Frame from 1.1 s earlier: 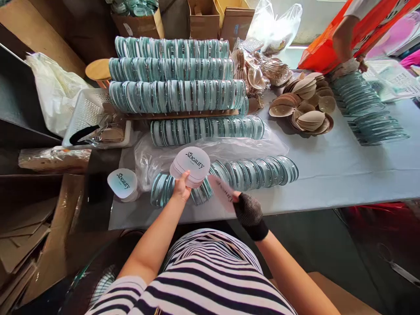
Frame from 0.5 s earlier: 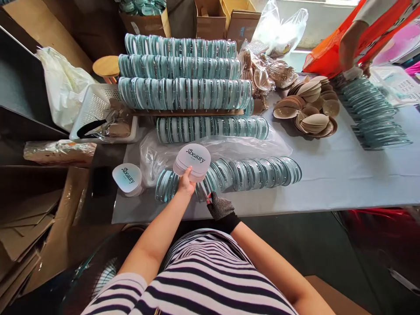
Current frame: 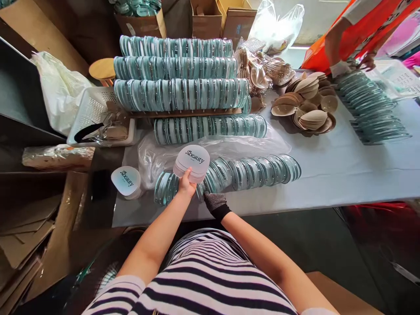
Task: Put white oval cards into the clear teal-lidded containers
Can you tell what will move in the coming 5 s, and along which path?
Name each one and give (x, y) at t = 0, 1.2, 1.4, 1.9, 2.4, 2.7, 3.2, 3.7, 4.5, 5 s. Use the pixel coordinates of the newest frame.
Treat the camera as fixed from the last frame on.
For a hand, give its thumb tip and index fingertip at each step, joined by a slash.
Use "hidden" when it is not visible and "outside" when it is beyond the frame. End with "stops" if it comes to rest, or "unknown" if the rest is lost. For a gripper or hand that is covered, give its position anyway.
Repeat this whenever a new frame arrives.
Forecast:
stack of white oval cards: (192, 163) (170, 177) (164, 181) (179, 162) (183, 163) (186, 158) (185, 160) stops
white oval printed card: hidden hidden (178, 173) (205, 203) (202, 191) (200, 185) hidden hidden hidden hidden
left hand: (191, 169)/(188, 164) (172, 183)/(164, 178) (174, 184)/(166, 178) (175, 166)/(173, 161) (180, 165)/(177, 161) (183, 161)/(181, 157) (182, 163)/(178, 159) (182, 165)/(179, 162) stops
right hand: (205, 196)/(203, 197) (200, 176)/(202, 163) (190, 180)/(189, 174) (212, 209)/(210, 199) (209, 200)/(207, 192) (205, 192)/(204, 187) (202, 187)/(202, 189) (192, 181)/(193, 188) (193, 189)/(194, 181) (196, 196)/(198, 181)

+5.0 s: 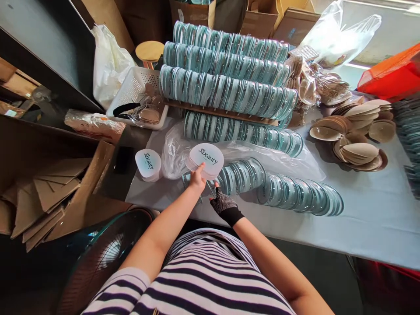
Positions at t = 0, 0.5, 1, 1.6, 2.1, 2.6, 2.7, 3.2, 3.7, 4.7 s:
stack of white oval cards: (205, 160) (207, 162) (208, 163) (199, 176) (148, 160) stops
white oval printed card: hidden hidden hidden (207, 174) (213, 201) hidden hidden hidden hidden hidden
row of clear teal-lidded containers: (226, 179) (226, 179) (226, 179) (226, 179) (226, 179) (226, 179) (226, 179) (226, 179) (226, 180) (219, 185)
left hand: (204, 163)/(200, 160) (204, 165)/(203, 161) (207, 166)/(202, 161) (203, 179)/(199, 171) (149, 161)/(123, 154) (189, 185)/(188, 177) (189, 184)/(188, 176) (190, 182)/(187, 175) (188, 181)/(184, 175) (199, 182)/(191, 173)
right hand: (210, 198)/(215, 184) (210, 183)/(211, 184) unknown

